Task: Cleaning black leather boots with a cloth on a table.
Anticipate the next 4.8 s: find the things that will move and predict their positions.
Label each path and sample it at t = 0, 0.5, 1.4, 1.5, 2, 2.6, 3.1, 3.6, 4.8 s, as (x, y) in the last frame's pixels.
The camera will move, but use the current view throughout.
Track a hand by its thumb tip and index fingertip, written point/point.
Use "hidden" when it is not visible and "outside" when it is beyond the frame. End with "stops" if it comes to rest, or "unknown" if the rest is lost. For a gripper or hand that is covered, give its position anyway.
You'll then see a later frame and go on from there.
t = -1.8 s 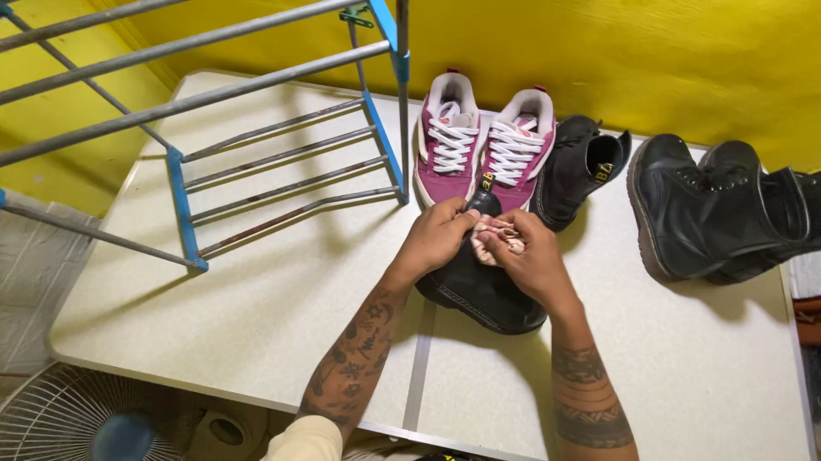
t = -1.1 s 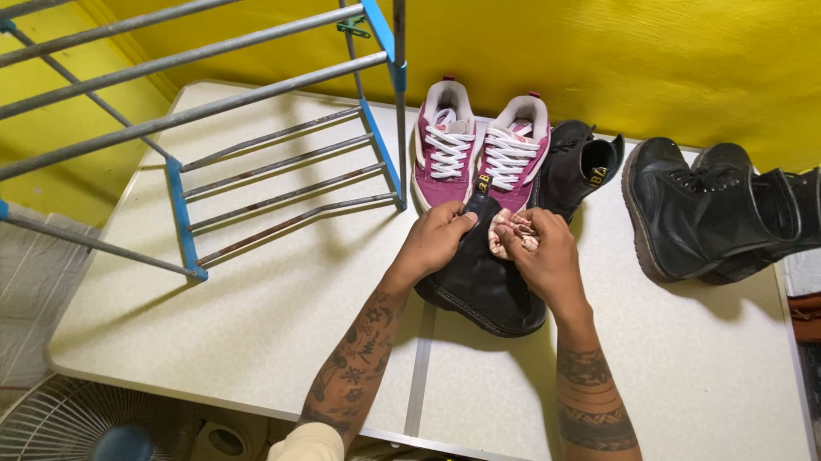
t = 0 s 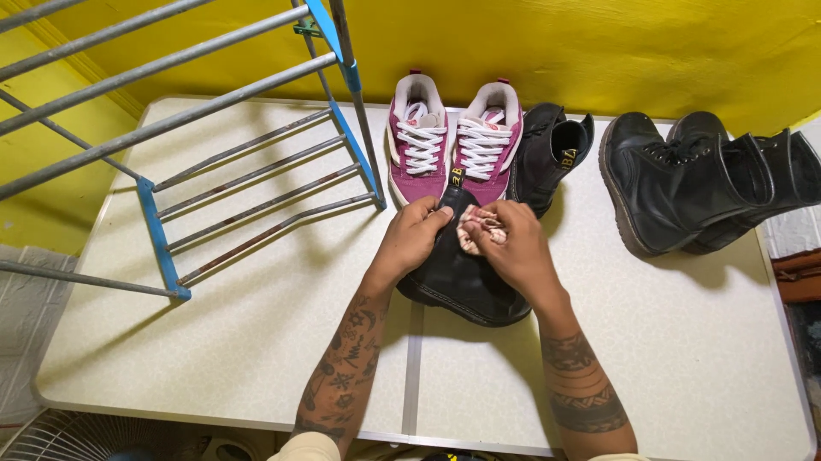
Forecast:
crumpled pink and white cloth: (480, 228) (478, 231) (468, 238) (457, 248) (478, 235) (463, 245) (461, 250) (490, 230) (482, 231)
right hand: (468, 228)/(481, 217) (464, 228)/(476, 218) (458, 235)/(469, 223) (444, 249)/(457, 232) (467, 233)/(477, 224) (453, 245)/(463, 230) (448, 255)/(458, 236) (477, 227)/(483, 218) (472, 228)/(483, 216)

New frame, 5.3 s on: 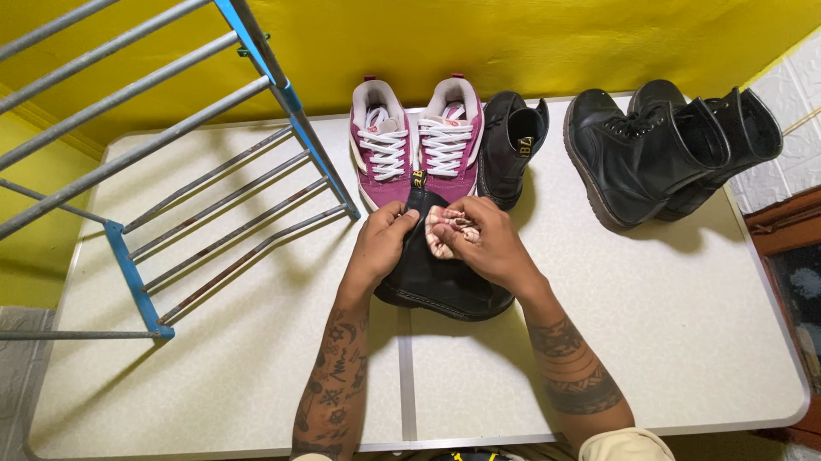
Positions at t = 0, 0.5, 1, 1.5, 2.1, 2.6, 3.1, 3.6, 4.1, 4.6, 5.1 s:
small black leather boot: (436, 271) (440, 270) (441, 271) (435, 281) (436, 276) (439, 288) (447, 280) (442, 294) (439, 301) (439, 292) (443, 286)
crumpled pink and white cloth: (448, 230) (462, 218) (456, 224) (432, 240) (440, 234) (430, 263) (436, 234) (424, 254) (414, 266) (424, 252) (447, 237)
left hand: (415, 212)/(425, 216) (417, 213)/(425, 221) (418, 213)/(424, 224) (411, 213)/(417, 216) (416, 212)/(420, 221) (416, 215)/(427, 225) (407, 243)/(411, 243) (406, 245)/(418, 250) (395, 242)/(410, 248) (400, 245)/(409, 254) (400, 247)/(408, 255)
right hand: (435, 230)/(447, 217) (452, 218)/(465, 207) (446, 222)/(459, 211) (420, 239)/(428, 224) (429, 231)/(443, 223) (429, 265)/(434, 251) (430, 233)/(443, 221) (422, 256)/(427, 239) (412, 270)/(415, 249) (418, 252)/(426, 236) (439, 237)/(450, 226)

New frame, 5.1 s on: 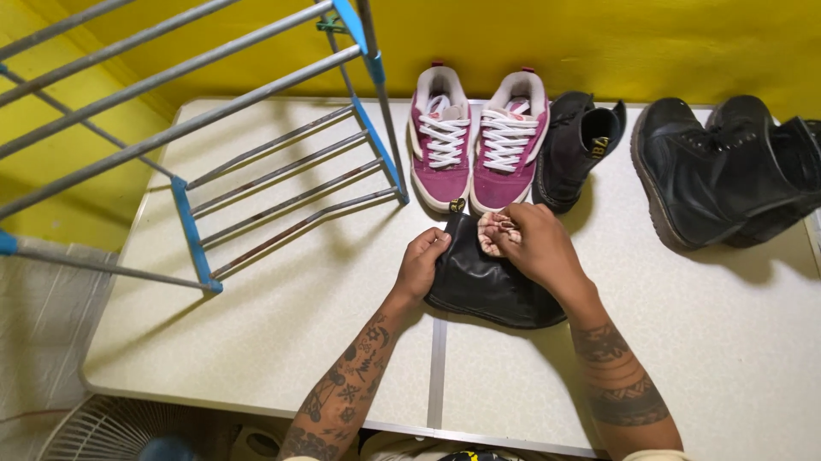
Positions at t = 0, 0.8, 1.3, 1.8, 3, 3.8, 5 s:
crumpled pink and white cloth: (496, 233) (474, 246) (479, 246) (477, 244) (467, 253) (478, 243) (486, 239)
right hand: (488, 232)/(502, 222) (466, 243)/(476, 230) (474, 248)/(480, 231) (470, 243)/(479, 230) (462, 255)/(470, 238) (471, 242)/(480, 231) (481, 241)/(491, 223)

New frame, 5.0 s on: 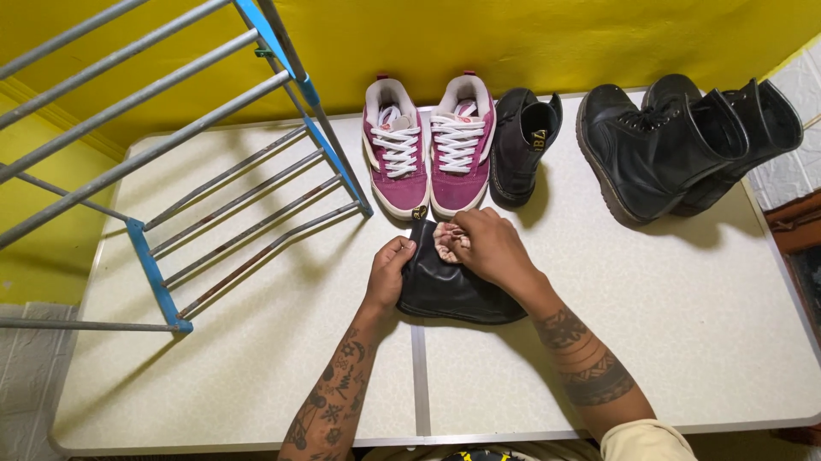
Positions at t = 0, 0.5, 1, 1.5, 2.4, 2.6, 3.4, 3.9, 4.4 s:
small black leather boot: (452, 284) (448, 295) (454, 301) (456, 245) (471, 275) (466, 279) (470, 282) (467, 283) (458, 286)
crumpled pink and white cloth: (450, 241) (431, 258) (425, 267) (428, 280) (530, 266) (518, 277) (543, 258) (524, 254) (511, 274)
left hand: (412, 243)/(419, 251) (411, 245)/(416, 254) (413, 241)/(421, 251) (417, 241)/(421, 250) (435, 227)/(430, 238) (436, 229)/(431, 233) (436, 233)/(437, 236) (431, 236)/(433, 237) (425, 239)/(425, 241)
right hand: (446, 244)/(453, 224) (426, 260)/(434, 245) (420, 272)/(429, 252) (427, 285)/(428, 259) (523, 260)/(529, 256) (507, 266)/(521, 269) (533, 248)/(549, 254) (512, 245)/(518, 250) (499, 265)/(511, 269)

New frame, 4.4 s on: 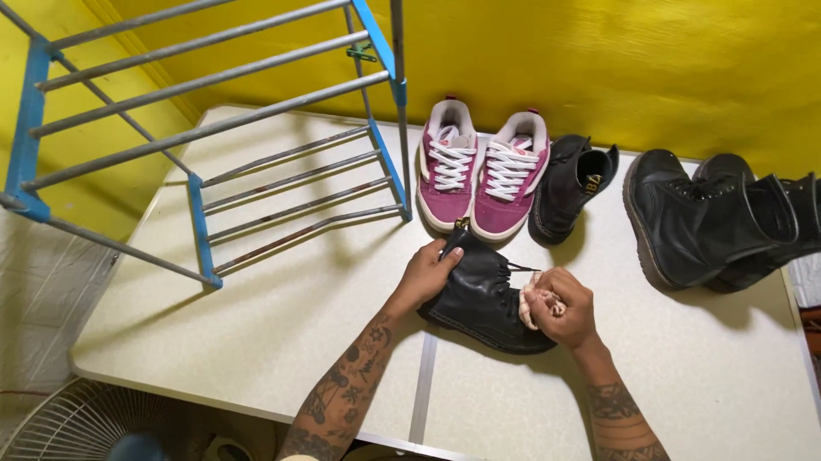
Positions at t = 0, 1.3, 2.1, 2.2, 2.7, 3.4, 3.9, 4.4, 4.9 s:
crumpled pink and white cloth: (538, 301) (533, 305) (540, 292) (543, 292) (542, 295) (541, 293) (526, 310) (542, 301) (551, 290)
right hand: (527, 289)/(538, 296) (529, 293)/(545, 302) (534, 281)/(541, 290) (539, 277)/(546, 287) (536, 282)/(544, 291) (535, 279)/(542, 289) (519, 296)/(532, 301) (535, 285)/(549, 297) (546, 278)/(553, 287)

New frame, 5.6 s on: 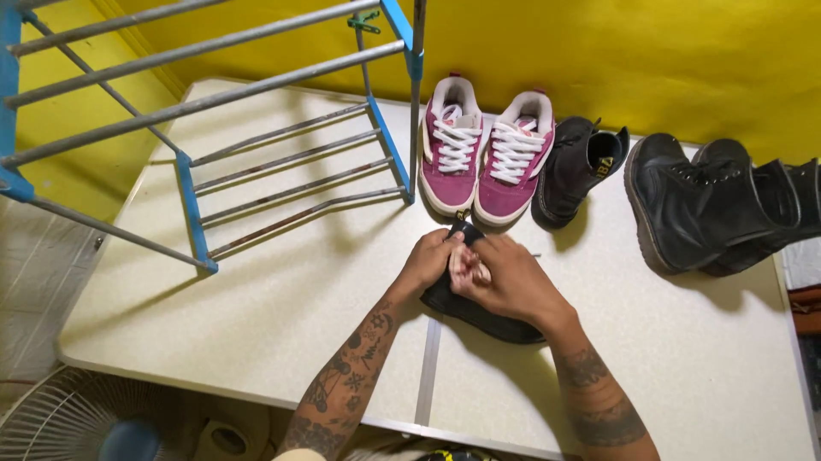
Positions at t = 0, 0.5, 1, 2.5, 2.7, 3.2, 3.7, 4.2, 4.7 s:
small black leather boot: (472, 311) (479, 305) (481, 307) (474, 268) (477, 303) (485, 315) stops
crumpled pink and white cloth: (466, 266) (472, 265) (475, 266) (472, 295) (475, 247) (475, 295) (471, 275) (465, 255) (464, 281)
right hand: (456, 285)/(474, 260) (478, 279)/(481, 261) (467, 286)/(480, 260) (470, 308)/(478, 289) (465, 257)/(483, 242) (485, 307)/(481, 286) (467, 292)/(472, 267) (458, 276)/(472, 250) (475, 292)/(463, 265)

